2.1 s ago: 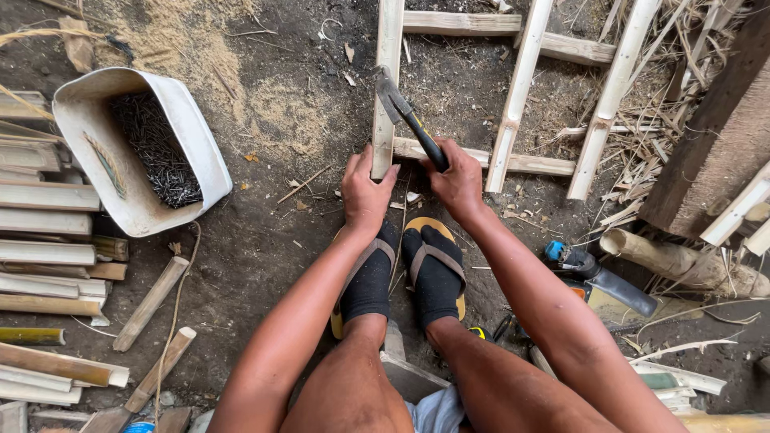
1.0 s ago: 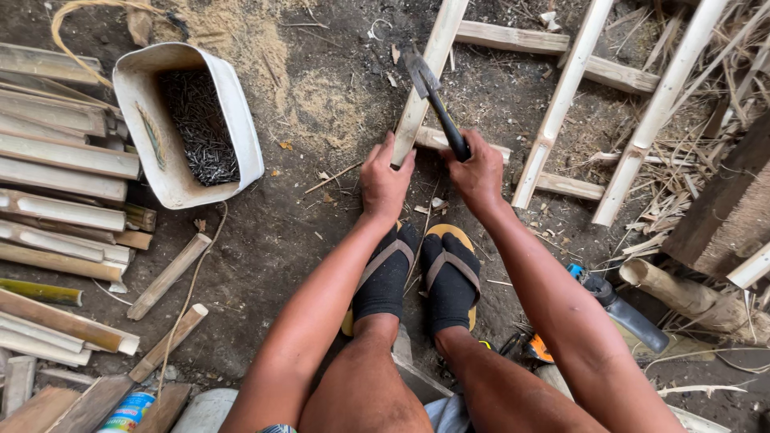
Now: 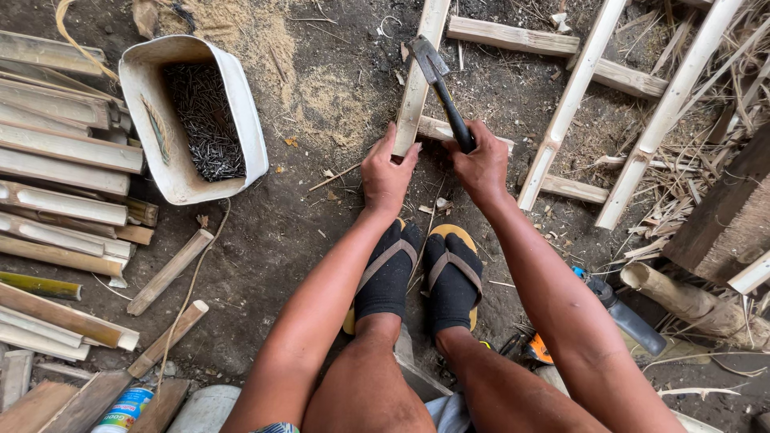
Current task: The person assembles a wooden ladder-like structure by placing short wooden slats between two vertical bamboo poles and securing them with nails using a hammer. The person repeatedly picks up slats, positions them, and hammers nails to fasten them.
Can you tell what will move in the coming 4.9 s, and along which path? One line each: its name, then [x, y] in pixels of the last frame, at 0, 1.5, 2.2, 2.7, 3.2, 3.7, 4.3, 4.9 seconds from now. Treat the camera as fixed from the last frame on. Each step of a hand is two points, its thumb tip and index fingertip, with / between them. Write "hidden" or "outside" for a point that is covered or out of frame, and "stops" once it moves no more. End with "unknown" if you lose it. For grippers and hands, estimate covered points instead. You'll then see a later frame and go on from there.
claw hammer with black and yellow handle: [449, 106] [439, 157] [491, 227] [473, 228] [473, 228] [473, 228] [458, 214] [527, 196]
long split bamboo pole: [426, 51] [427, 45] [429, 38] [447, 38] [452, 49] [468, 33] stops
short bamboo slat: [466, 137] [472, 142] [464, 137] [465, 164] [469, 161] [479, 164] stops
left hand: [418, 146]/[393, 123] [412, 141]/[394, 123] [414, 145]/[389, 122] [420, 156]/[408, 139] [421, 150]/[406, 131] [226, 111]/[221, 100] [196, 113]/[187, 120] [446, 57]/[449, 57]
right hand: [448, 143]/[458, 137] [450, 182]/[461, 190] [490, 244]/[499, 237] [497, 186]/[507, 167] [506, 187]/[518, 165] [334, 189]/[326, 171] [442, 209]/[462, 196] [517, 166]/[512, 153]

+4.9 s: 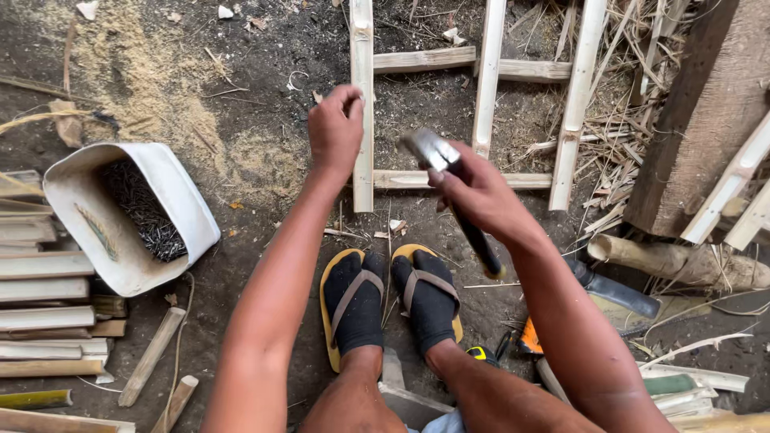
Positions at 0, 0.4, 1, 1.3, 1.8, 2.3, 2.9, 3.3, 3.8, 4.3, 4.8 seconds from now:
claw hammer with black and yellow handle: [460, 204] [434, 115] [418, 70] [418, 69] [445, 174] [435, 193] [445, 156] [415, 100] [426, 83] [398, 43] [399, 41]
long split bamboo pole: [362, 66] [359, 59] [366, 46] [366, 48] [368, 58] [366, 60] [364, 58] [359, 58] [359, 55] [352, 53] [352, 57]
small metal nail: [359, 99] [352, 73] [356, 68] [358, 72] [359, 95] [357, 105] [354, 75] [365, 67] [367, 65] hidden hidden
left hand: [358, 98]/[361, 97] [353, 73]/[352, 68] [357, 71]/[355, 68] [358, 75]/[356, 69] [360, 98]/[359, 95] [357, 105]/[356, 103] [354, 77]/[351, 72] [366, 69]/[362, 69] [367, 67]/[361, 65] [375, 82]/[346, 67] [374, 81]/[343, 68]
right hand: [438, 183]/[433, 171] [434, 132]/[446, 130] [429, 81]/[430, 78] [434, 83]/[428, 73] [441, 185]/[449, 184] [437, 195]/[441, 188] [444, 175]/[447, 154] [423, 140]/[427, 147] [414, 119]/[434, 121] [401, 75]/[411, 73] [403, 73]/[412, 74]

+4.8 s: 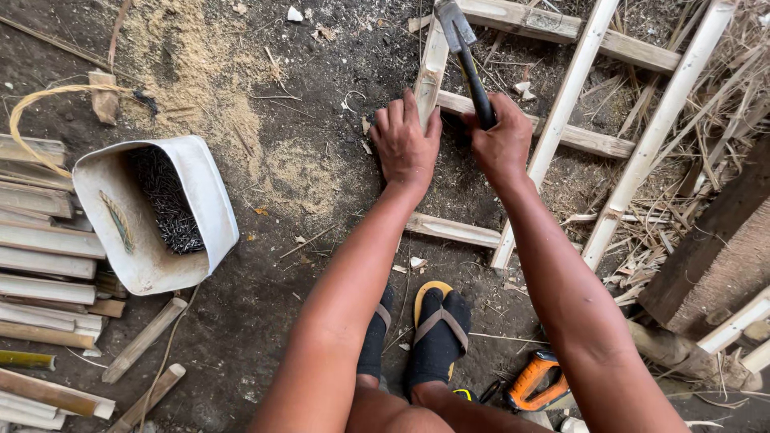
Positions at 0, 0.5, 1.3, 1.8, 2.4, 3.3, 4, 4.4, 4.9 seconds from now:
claw hammer with black and yellow handle: [473, 78] [477, 98] [461, 131] [483, 142] [439, 181] [399, 170] [427, 140] [358, 160] [462, 115]
left hand: [436, 113]/[406, 92] [436, 114]/[406, 93] [436, 110]/[409, 90] [436, 109]/[407, 91] [215, 155]/[212, 145] [148, 182]/[144, 178] [128, 185]/[131, 165] [162, 190]/[154, 191] [299, 89]/[306, 79]
right hand: [469, 115]/[479, 119] [466, 142]/[484, 148] [466, 158]/[468, 170] [482, 178]/[490, 180] [445, 215]/[452, 217] [403, 196]/[413, 207] [429, 177]/[426, 194] [365, 195]/[377, 209] [459, 153]/[458, 171]

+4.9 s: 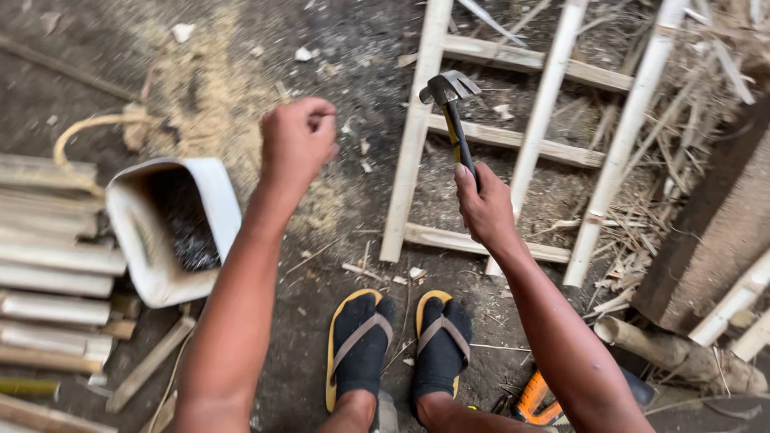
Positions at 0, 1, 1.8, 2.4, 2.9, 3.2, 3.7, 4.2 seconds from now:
claw hammer with black and yellow handle: [458, 138] [474, 122] [480, 101] [470, 76] [485, 100] [485, 100] [501, 72] [518, 71]
small metal nail: [330, 113] [422, 41] [427, 43] [431, 52] hidden hidden hidden hidden
left hand: [328, 120]/[333, 113] [419, 43]/[421, 41] [423, 48]/[421, 43] [428, 56]/[427, 54] [441, 75]/[417, 52] stops
right hand: [458, 168]/[458, 185] [472, 142]/[470, 165] [478, 131]/[472, 152] [466, 103]/[468, 121] [484, 129]/[484, 151] [482, 129]/[483, 151] [502, 115]/[495, 137] [502, 106]/[497, 114]

